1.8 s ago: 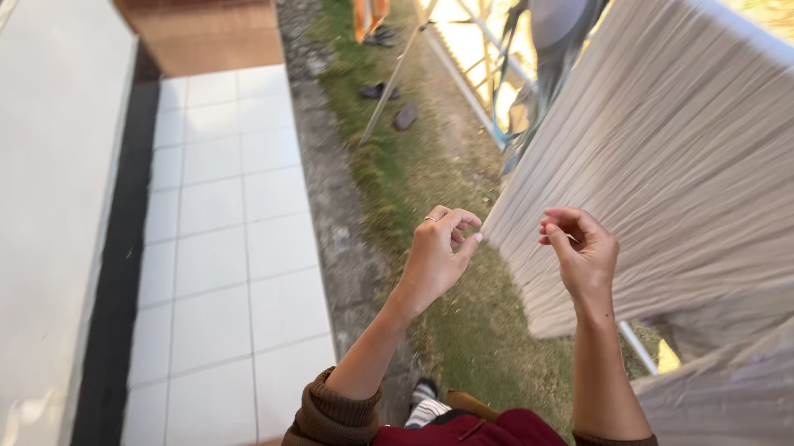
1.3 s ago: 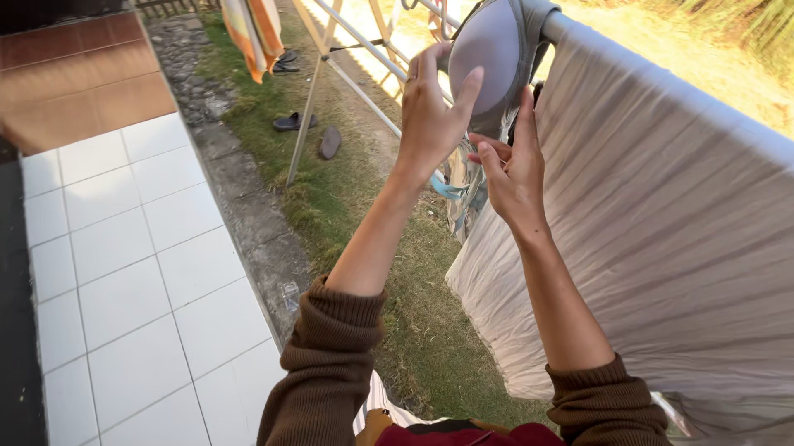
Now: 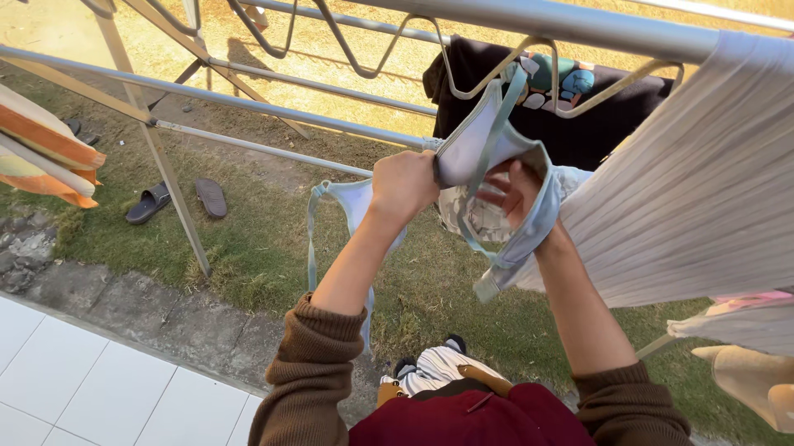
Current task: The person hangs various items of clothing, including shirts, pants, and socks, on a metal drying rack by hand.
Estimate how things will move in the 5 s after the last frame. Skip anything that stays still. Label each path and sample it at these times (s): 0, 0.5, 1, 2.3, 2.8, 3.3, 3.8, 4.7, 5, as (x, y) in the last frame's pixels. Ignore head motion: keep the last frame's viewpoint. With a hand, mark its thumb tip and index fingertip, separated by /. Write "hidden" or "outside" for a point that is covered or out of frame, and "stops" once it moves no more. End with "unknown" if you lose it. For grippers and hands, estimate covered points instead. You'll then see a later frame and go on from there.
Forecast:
pale blue-grey bra: (481, 155) (436, 47) outside (388, 31) stops
grey camouflage briefs: (484, 217) (484, 217) (484, 217) (484, 217) (478, 175) (399, 144) outside (355, 49) (346, 62)
left hand: (426, 180)/(425, 170) (421, 64)/(407, 38) outside (447, 136)/(441, 137) (424, 102)/(416, 93) (329, 53)/(317, 9) outside (295, 21)/(311, 0) (300, 20)/(301, 6)
right hand: (513, 163)/(497, 168) (487, 30)/(483, 27) outside (592, 156)/(600, 156) (528, 168)/(544, 170) (478, 81)/(477, 70) outside (411, 48)/(414, 34) (417, 39)/(422, 20)

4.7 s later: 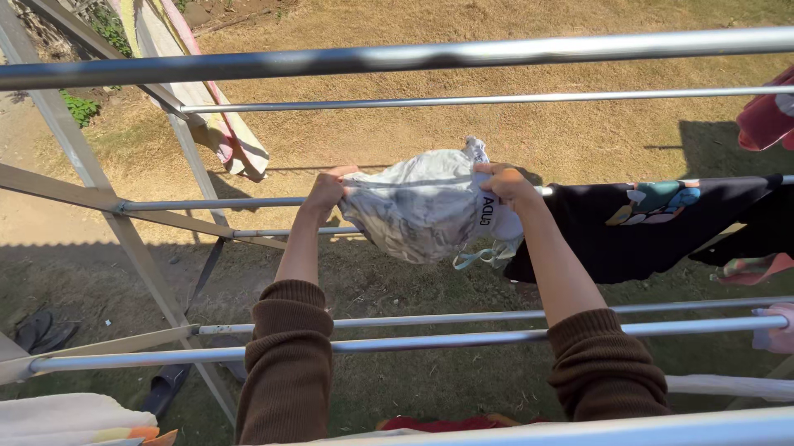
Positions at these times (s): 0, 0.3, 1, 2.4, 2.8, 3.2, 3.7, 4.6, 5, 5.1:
grey camouflage briefs: (424, 206) (421, 223) stops
pink panties with lavender trim: (775, 327) (775, 327) (775, 327) (717, 308) (551, 251) (365, 206) (294, 199) (283, 214) stops
left hand: (345, 190)/(354, 162) (343, 182)/(339, 168) (585, 247)/(578, 236) (632, 246)/(634, 241) (444, 203)/(442, 185) (290, 203)/(285, 180) (220, 180)/(219, 174) (387, 227)/(376, 214) (649, 347)/(643, 330) (718, 385)/(710, 347)
right hand: (485, 188)/(477, 170) (492, 179)/(489, 158) (747, 224)/(741, 216) (774, 247)/(762, 247) (626, 197)/(617, 169) (430, 192)/(418, 148) (361, 180)/(354, 159) (446, 228)/(442, 219) (733, 344)/outside outside

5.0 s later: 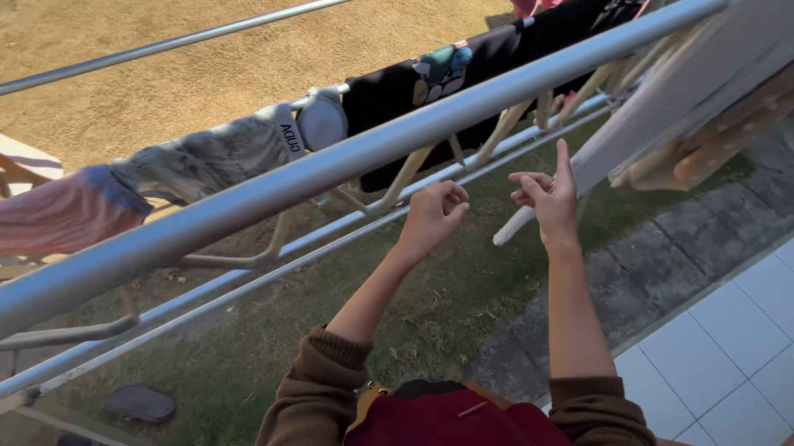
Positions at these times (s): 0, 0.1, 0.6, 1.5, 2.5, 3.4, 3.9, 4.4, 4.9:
white crinkled pants: (689, 93) (689, 93) (647, 96) (674, 44) (671, 39) (618, 100) stops
lilac-pink bra: hidden hidden hidden hidden (777, 17) (753, 8) (697, 57) (719, 37) (764, 24)
mauve-brown panties: (693, 56) (693, 56) (693, 56) (693, 56) (693, 56) (693, 56) (676, 63) (636, 87) (652, 48)
left hand: (468, 206)/(461, 195) (528, 214)/(517, 189) (647, 154)/(641, 151) (631, 158)/(620, 112) (635, 43)/(615, 19) (655, 67)/(619, 64) (635, 73)/(630, 87) (647, 96)/(647, 88) (760, 57)/(722, 44)
right hand: (525, 178)/(561, 144) (586, 199)/(637, 165) (695, 228)/(698, 215) (692, 90)/(679, 85) (633, 50)/(641, 16) (722, 25)/(730, 12) (680, 44)/(711, 28) (699, 54)/(698, 47) (716, 68)/(707, 41)

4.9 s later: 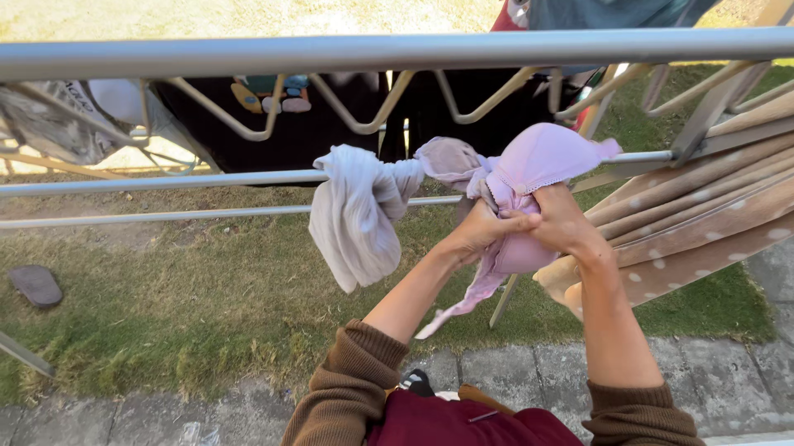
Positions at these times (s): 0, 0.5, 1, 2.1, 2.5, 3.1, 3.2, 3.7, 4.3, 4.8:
white crinkled pants: (357, 211) (357, 211) (357, 211) (357, 211) (357, 211) (347, 219) (318, 229) (8, 311) outside outside
lilac-pink bra: (533, 186) (495, 180) (485, 169) (477, 170) (419, 226) (143, 327) (97, 357) outside outside outside
mauve-brown panties: (454, 165) hidden hidden (415, 172) hidden hidden hidden hidden hidden hidden
teal-blue underwear: (608, 12) (608, 12) outside (487, 229) (429, 308) (229, 373) (209, 369) outside outside outside
left hand: (534, 221)/(530, 190) (494, 139)/(496, 143) (481, 123)/(485, 123) (500, 209)/(511, 187) (375, 298)/(402, 275) (197, 337)/(199, 315) (171, 344)/(177, 328) outside/(22, 418) outside outside
right hand: (513, 213)/(514, 179) (622, 102)/(628, 96) (613, 30)/(587, 24) (561, 228)/(529, 215) (466, 293)/(457, 264) (357, 176)/(374, 166) (335, 189)/(350, 182) (132, 283)/(122, 265) outside outside

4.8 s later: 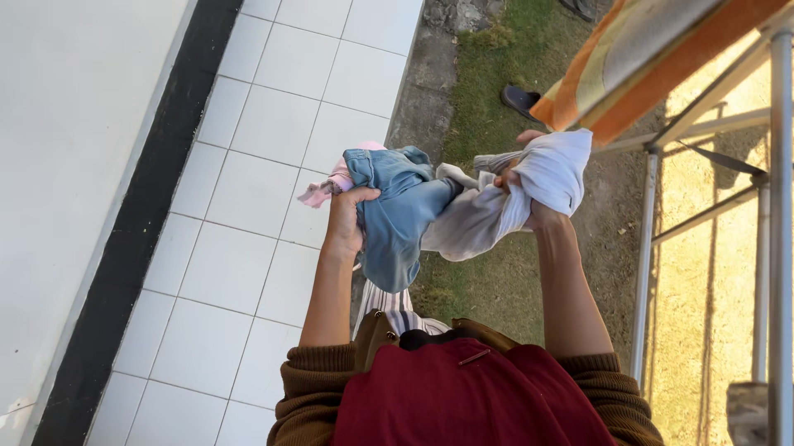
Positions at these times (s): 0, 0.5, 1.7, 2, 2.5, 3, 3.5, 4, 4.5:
white crinkled pants: (515, 192) (487, 77) outside outside outside outside outside outside (760, 384)
lilac-pink bra: (341, 176) outside outside outside outside outside outside outside outside
teal-blue underwear: (397, 211) (424, 31) outside outside outside outside outside outside outside
left hand: (375, 191)/(381, 173) outside outside outside outside outside outside outside outside
right hand: (507, 166)/(509, 147) (490, 54)/(484, 40) outside outside outside outside outside outside (785, 403)/(785, 435)

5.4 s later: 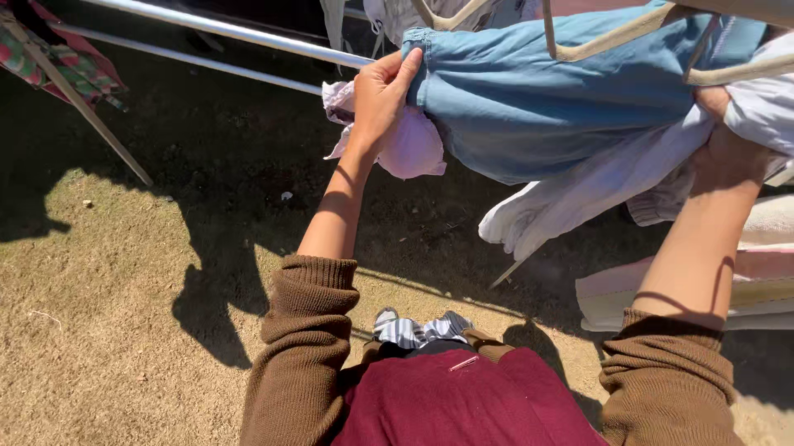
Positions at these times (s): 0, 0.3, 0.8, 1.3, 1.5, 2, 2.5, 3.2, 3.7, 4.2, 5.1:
white crinkled pants: (645, 161) (676, 181) (690, 200) (685, 233) (579, 242) (446, 237) (477, 205) (518, 197) (528, 210) (560, 217) (326, 252)
lilac-pink bra: (403, 142) (437, 165) (450, 163) (463, 185) (474, 206) (422, 221) (415, 178) (503, 102) (502, 155) stops
mauve-brown panties: hidden (417, 206) (445, 214) (476, 221) (447, 208) (369, 171) (355, 219) (385, 91) (431, 129) (429, 163) (269, 190)
teal-blue underwear: (558, 97) (569, 131) (648, 135) stops
left hand: (420, 61)/(422, 67) (469, 79)/(456, 91) (485, 99)/(465, 89) (452, 138)/(456, 122) (468, 170)/(477, 149) (433, 192)/(441, 147) (372, 170)/(374, 187) (539, 52)/(517, 19) (506, 89)/(477, 90) (422, 144)/(420, 111) (232, 147)/(229, 98)
right hand: (686, 95)/(730, 54) (680, 131)/(702, 108) (676, 167)/(707, 139) (674, 198)/(707, 177) (536, 237)/(534, 213) (449, 209)/(440, 199) (447, 222)/(448, 185) (500, 180)/(510, 166) (528, 171)/(538, 158) (523, 193)/(534, 175) (343, 214)/(333, 207)

